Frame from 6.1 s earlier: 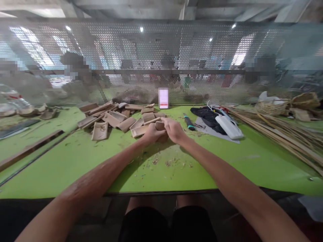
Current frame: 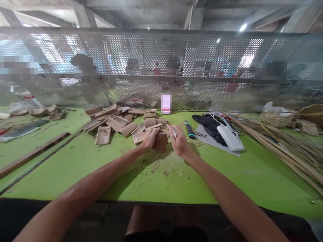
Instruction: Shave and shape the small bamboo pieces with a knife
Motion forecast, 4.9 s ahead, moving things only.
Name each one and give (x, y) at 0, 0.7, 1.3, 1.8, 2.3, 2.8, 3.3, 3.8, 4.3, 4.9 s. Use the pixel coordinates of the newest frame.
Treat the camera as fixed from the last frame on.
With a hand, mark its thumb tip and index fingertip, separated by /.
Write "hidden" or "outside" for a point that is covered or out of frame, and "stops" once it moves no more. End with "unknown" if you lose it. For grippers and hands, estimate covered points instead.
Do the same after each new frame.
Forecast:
small curved brown bamboo piece: (160, 141) (162, 141) (163, 136) (162, 140) (162, 135) (163, 136) (162, 138) (158, 139) (161, 135) (161, 139)
folded pale sandpaper piece: (174, 134) (174, 134) (171, 138) (170, 140) (173, 134) (174, 134) (170, 138) (164, 142) (168, 133) (168, 137)
left hand: (161, 127)/(163, 133) (158, 128)/(155, 138) (163, 128)/(166, 131) (168, 147)/(173, 135) (164, 140)/(169, 130) (165, 142)/(169, 131) (167, 144)/(171, 134) (166, 142)/(170, 135) (167, 140)/(171, 131) (166, 141)/(168, 139)
right hand: (169, 131)/(164, 125) (168, 131)/(167, 124) (168, 136)/(161, 131) (165, 137)/(159, 134) (169, 132)/(168, 131) (170, 131)/(166, 130) (164, 135)/(165, 136) (161, 137)/(162, 139) (167, 136)/(162, 131) (166, 135)/(161, 133)

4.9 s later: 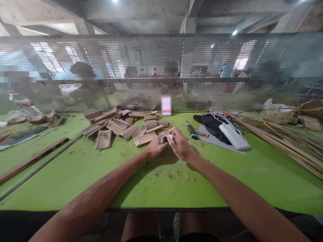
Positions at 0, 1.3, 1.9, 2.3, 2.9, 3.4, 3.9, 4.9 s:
left hand: (169, 142)/(171, 140) (168, 139)/(164, 143) (169, 139)/(163, 143) (170, 139)/(164, 143) (168, 139)/(165, 142) unknown

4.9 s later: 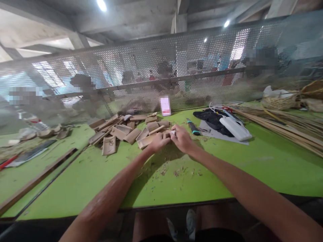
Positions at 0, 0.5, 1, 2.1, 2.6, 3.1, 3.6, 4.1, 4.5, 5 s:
folded pale sandpaper piece: (173, 133) (171, 133) (170, 135) (170, 135) (174, 131) (178, 129) (181, 126) (180, 127) (177, 128) (170, 135)
right hand: (169, 132)/(168, 135) (167, 134)/(164, 135) (168, 135)/(165, 136) (167, 134)/(163, 136) (172, 132)/(170, 134) (177, 127)/(176, 132) (178, 124)/(175, 125) (178, 125)/(176, 127) (175, 127)/(169, 124) (166, 135)/(160, 128)

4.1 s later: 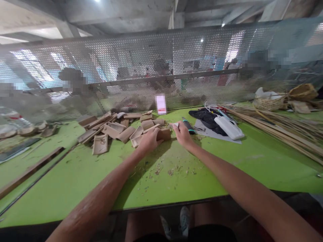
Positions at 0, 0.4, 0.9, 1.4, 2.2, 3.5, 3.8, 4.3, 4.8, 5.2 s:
folded pale sandpaper piece: (176, 126) (173, 127) (165, 134) (162, 134) (160, 134) (172, 130) (172, 130) (166, 131) (174, 129) (177, 126)
left hand: (162, 140)/(161, 132) (165, 137)/(161, 133) (169, 141)/(169, 141) (167, 141)/(167, 141) (167, 139)/(165, 140) (169, 140)/(166, 141) (169, 140)/(166, 140) (169, 140)/(165, 141) (168, 140)/(165, 141) (169, 139)/(166, 139)
right hand: (174, 124)/(172, 126) (171, 125)/(165, 123) (162, 134)/(155, 126) (161, 133)/(156, 135) (161, 133)/(155, 131) (168, 129)/(167, 135) (168, 129)/(167, 136) (167, 129)/(166, 135) (168, 129)/(167, 135) (173, 125)/(170, 128)

